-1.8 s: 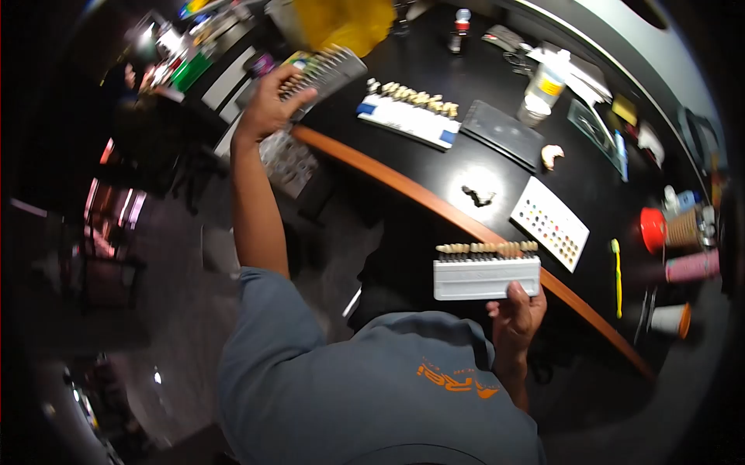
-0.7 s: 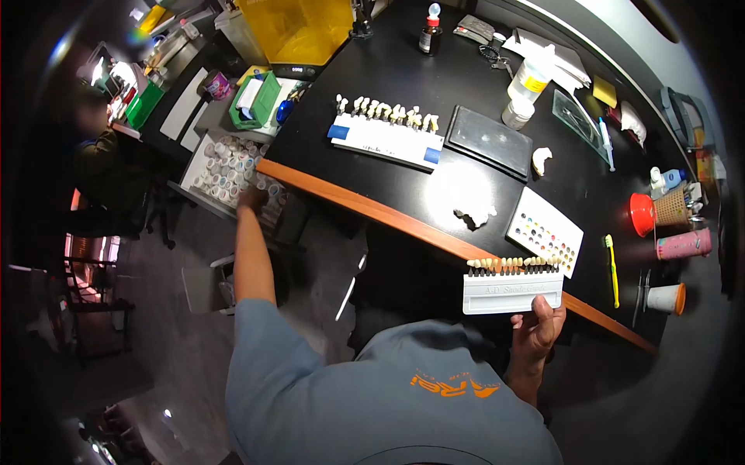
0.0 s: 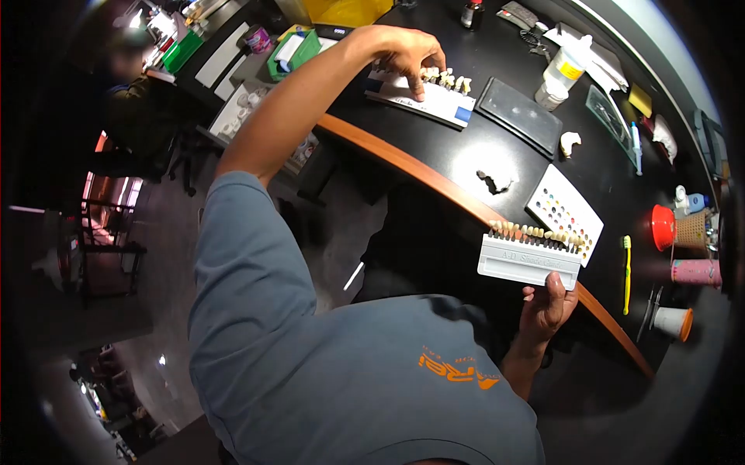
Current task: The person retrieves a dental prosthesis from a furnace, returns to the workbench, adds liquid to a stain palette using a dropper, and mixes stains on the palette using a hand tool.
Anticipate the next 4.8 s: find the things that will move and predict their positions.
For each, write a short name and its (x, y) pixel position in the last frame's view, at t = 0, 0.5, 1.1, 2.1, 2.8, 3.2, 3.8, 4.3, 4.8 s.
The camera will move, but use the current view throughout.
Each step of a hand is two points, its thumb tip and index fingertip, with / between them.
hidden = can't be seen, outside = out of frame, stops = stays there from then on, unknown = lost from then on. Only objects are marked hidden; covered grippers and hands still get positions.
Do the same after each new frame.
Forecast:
white shade guide with blue ends: (420, 99) (397, 93) hidden hidden hidden hidden hidden hidden hidden
plain white dental shade guide: (530, 258) (530, 256) (529, 259) (454, 140) (417, 80) stops
black rectangular palette lid: (519, 117) (519, 117) (519, 117) (519, 117) (519, 117) (519, 117) (518, 119) (551, 122) (570, 216)
gray drawer of small jars: (258, 130) (258, 130) (258, 130) (258, 130) (258, 130) (258, 130) (258, 130) (276, 134) (274, 119)
left hand: (415, 100)/(438, 69) (391, 101)/(399, 64) (277, 145)/(252, 140) (299, 152)/(286, 151) (296, 158)/(287, 156) (288, 151)/(280, 148) (284, 143)/(274, 140) (307, 195)/(302, 192) (309, 174)/(317, 167)
right hand: (556, 275)/(553, 259) (554, 271)/(552, 256) (555, 274)/(553, 257) (486, 148)/(481, 143) (427, 97)/(416, 99) (493, 122)/(478, 109) (512, 134)/(512, 99) (555, 158)/(560, 88) (572, 245)/(579, 192)

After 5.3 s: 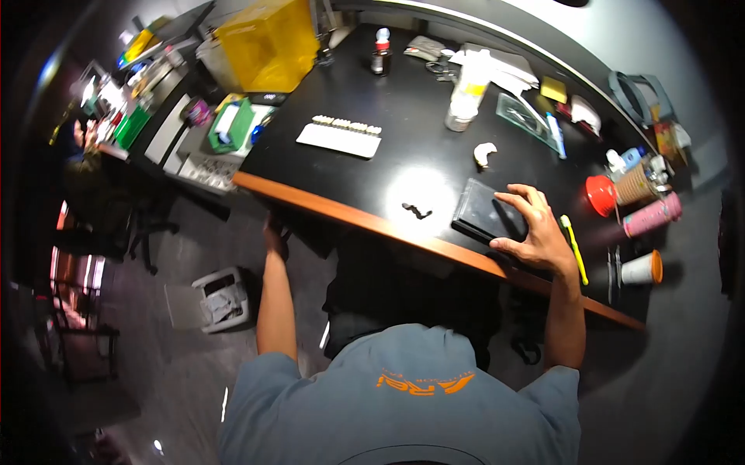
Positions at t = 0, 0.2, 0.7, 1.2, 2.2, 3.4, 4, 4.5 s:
left hand: (267, 213)/(273, 206) (261, 210)/(272, 207) (353, 282)/(334, 267) (368, 301)/(325, 274) (293, 372)/(285, 376) outside (162, 452)/(162, 453) (102, 388)/(104, 388)
right hand: (493, 247)/(502, 198) (525, 254)/(536, 223) (469, 330)/(470, 314) (458, 305)/(468, 291) (363, 310)/(365, 308) (121, 415)/(122, 414) (87, 385)/(89, 383) (61, 327)/(62, 328)

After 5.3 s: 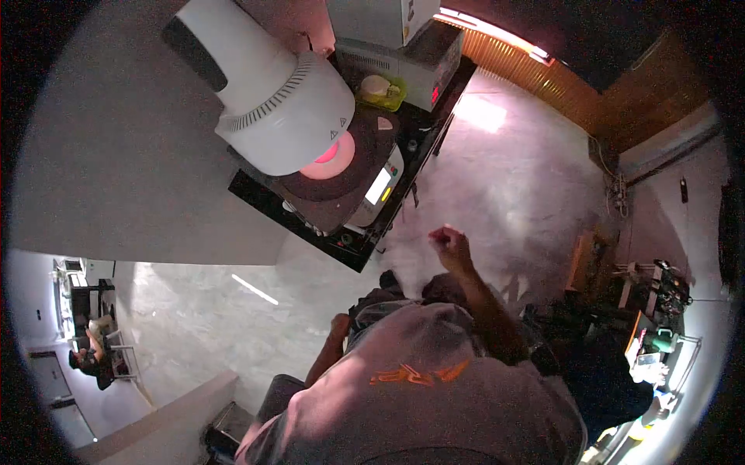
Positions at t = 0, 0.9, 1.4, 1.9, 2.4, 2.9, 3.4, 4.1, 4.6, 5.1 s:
beige honeycomb firing tray: (385, 123) (385, 123) (385, 123) (381, 121) (383, 120) (426, 131) (423, 137) (426, 143) (431, 155) (421, 165)
left hand: (354, 320)/(350, 319) (423, 306)/(421, 308) (439, 309)/(439, 309) (438, 311)/(437, 312) (419, 298)/(417, 298) (419, 144)/(418, 140) (422, 141)/(423, 136) (417, 145)/(421, 145) (422, 156)/(423, 154) (413, 170)/(415, 167)
right hand: (432, 238)/(432, 237) (410, 87)/(409, 86) (390, 90)/(391, 89) (385, 123)/(378, 112) (390, 128)/(381, 117) (435, 135)/(416, 121) (439, 139)/(427, 131) (430, 111)/(426, 106) (404, 83)/(401, 81) (390, 93)/(389, 88)

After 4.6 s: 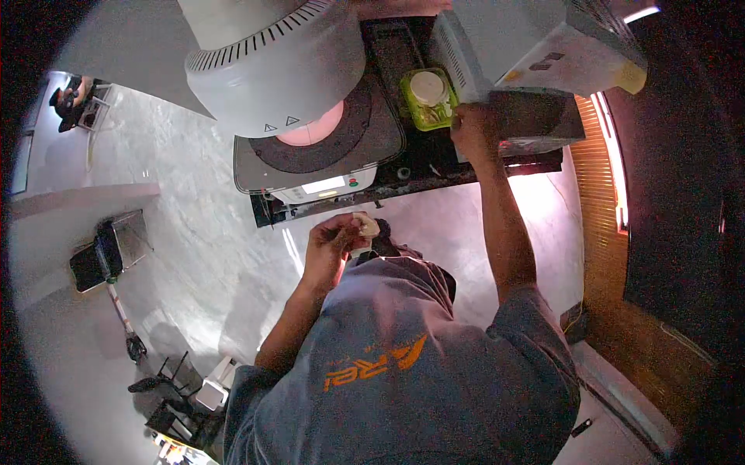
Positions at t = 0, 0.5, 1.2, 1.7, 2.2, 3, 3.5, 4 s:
beige honeycomb firing tray: (367, 227) (348, 225) (340, 232) (334, 239) (324, 238) (338, 232) (346, 225) (351, 220)
left hand: (351, 222)/(361, 218) (329, 225)/(338, 222) (323, 233)/(333, 229) (315, 240)/(326, 236) (304, 243)/(313, 237) (317, 235)/(326, 229) (333, 230)/(339, 224) (335, 224)/(343, 217)
right hand: (457, 120)/(456, 115) (438, 112)/(444, 106) (438, 109)/(442, 105) (435, 111)/(447, 102) (435, 107)/(447, 105) (351, 233)/(350, 228) (357, 228)/(344, 196) (360, 232)/(340, 187)

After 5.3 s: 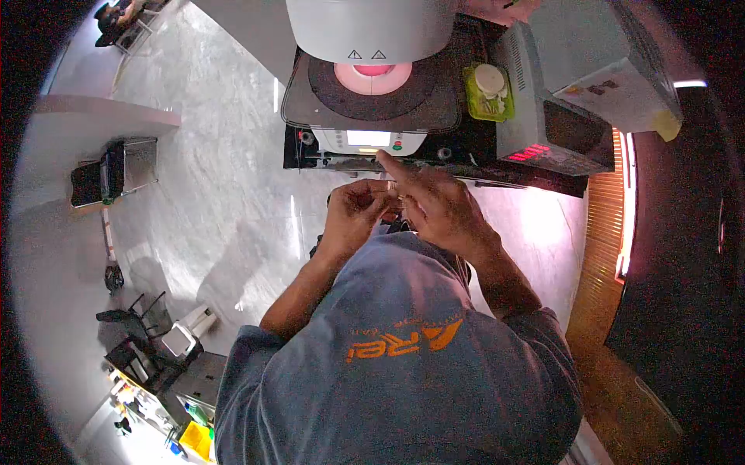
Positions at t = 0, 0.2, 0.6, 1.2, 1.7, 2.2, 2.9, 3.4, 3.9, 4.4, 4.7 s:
beige honeycomb firing tray: (393, 192) (389, 199) (310, 195) (197, 188) (198, 187) (207, 182) (222, 170) (225, 170) (224, 171) (228, 170) (239, 167)
long metal tweezers: hidden hidden hidden (297, 140) (280, 151) (333, 127) (378, 82) (380, 77) (378, 77) (380, 79) (412, 102)
small firing tray with dental prosthesis: hidden hidden hidden (369, 62) (369, 62) (369, 62) (369, 62) (369, 62) (369, 62) (367, 63) (406, 82)
left hand: (391, 193)/(394, 190) (382, 197)/(386, 194) (297, 191)/(307, 188) (191, 185)/(200, 182) (190, 183)/(199, 180) (199, 177)/(208, 175) (214, 167)/(223, 165) (216, 167)/(225, 165) (215, 168)/(225, 166) (218, 168)/(228, 166) (230, 162)/(239, 161)
right hand: (405, 200)/(384, 153) (399, 205)/(374, 160) (348, 196)/(341, 180) (298, 153)/(303, 142) (280, 172)/(288, 155) (325, 152)/(330, 147) (376, 89)/(388, 85) (377, 82)/(386, 77) (375, 80)/(385, 77) (382, 91)/(393, 85) (413, 113)/(422, 111)

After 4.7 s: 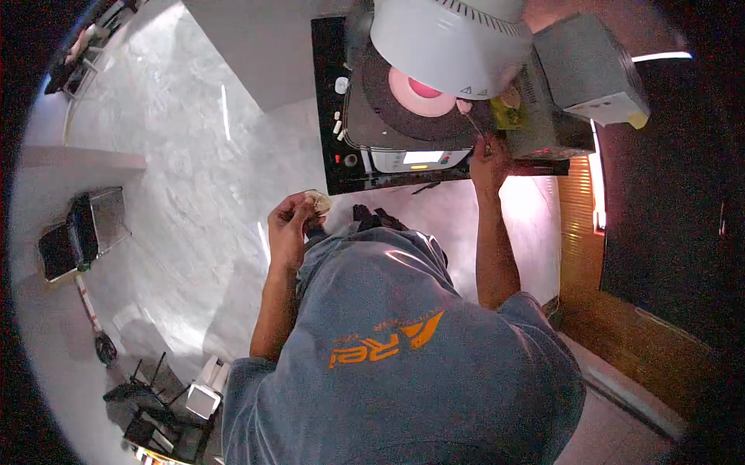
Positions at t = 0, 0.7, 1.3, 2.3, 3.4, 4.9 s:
beige honeycomb firing tray: (317, 202) (350, 191) (349, 193) (329, 193) (337, 190) (321, 233)
long metal tweezers: (475, 126) (494, 142) (453, 139) (391, 141) (418, 185) (339, 180)
small firing tray with dental prosthesis: (463, 106) (484, 125) (436, 119) (367, 128) stops
left hand: (307, 198)/(313, 196) (340, 184)/(346, 183) (339, 188)/(345, 186) (319, 189)/(324, 185) (327, 185)/(334, 184) (312, 235)/(315, 229)
right hand: (479, 136)/(484, 133) (497, 154)/(502, 152) (463, 153)/(466, 146) (403, 156)/(404, 144) (432, 187)/(448, 155) (348, 189)/(348, 197)

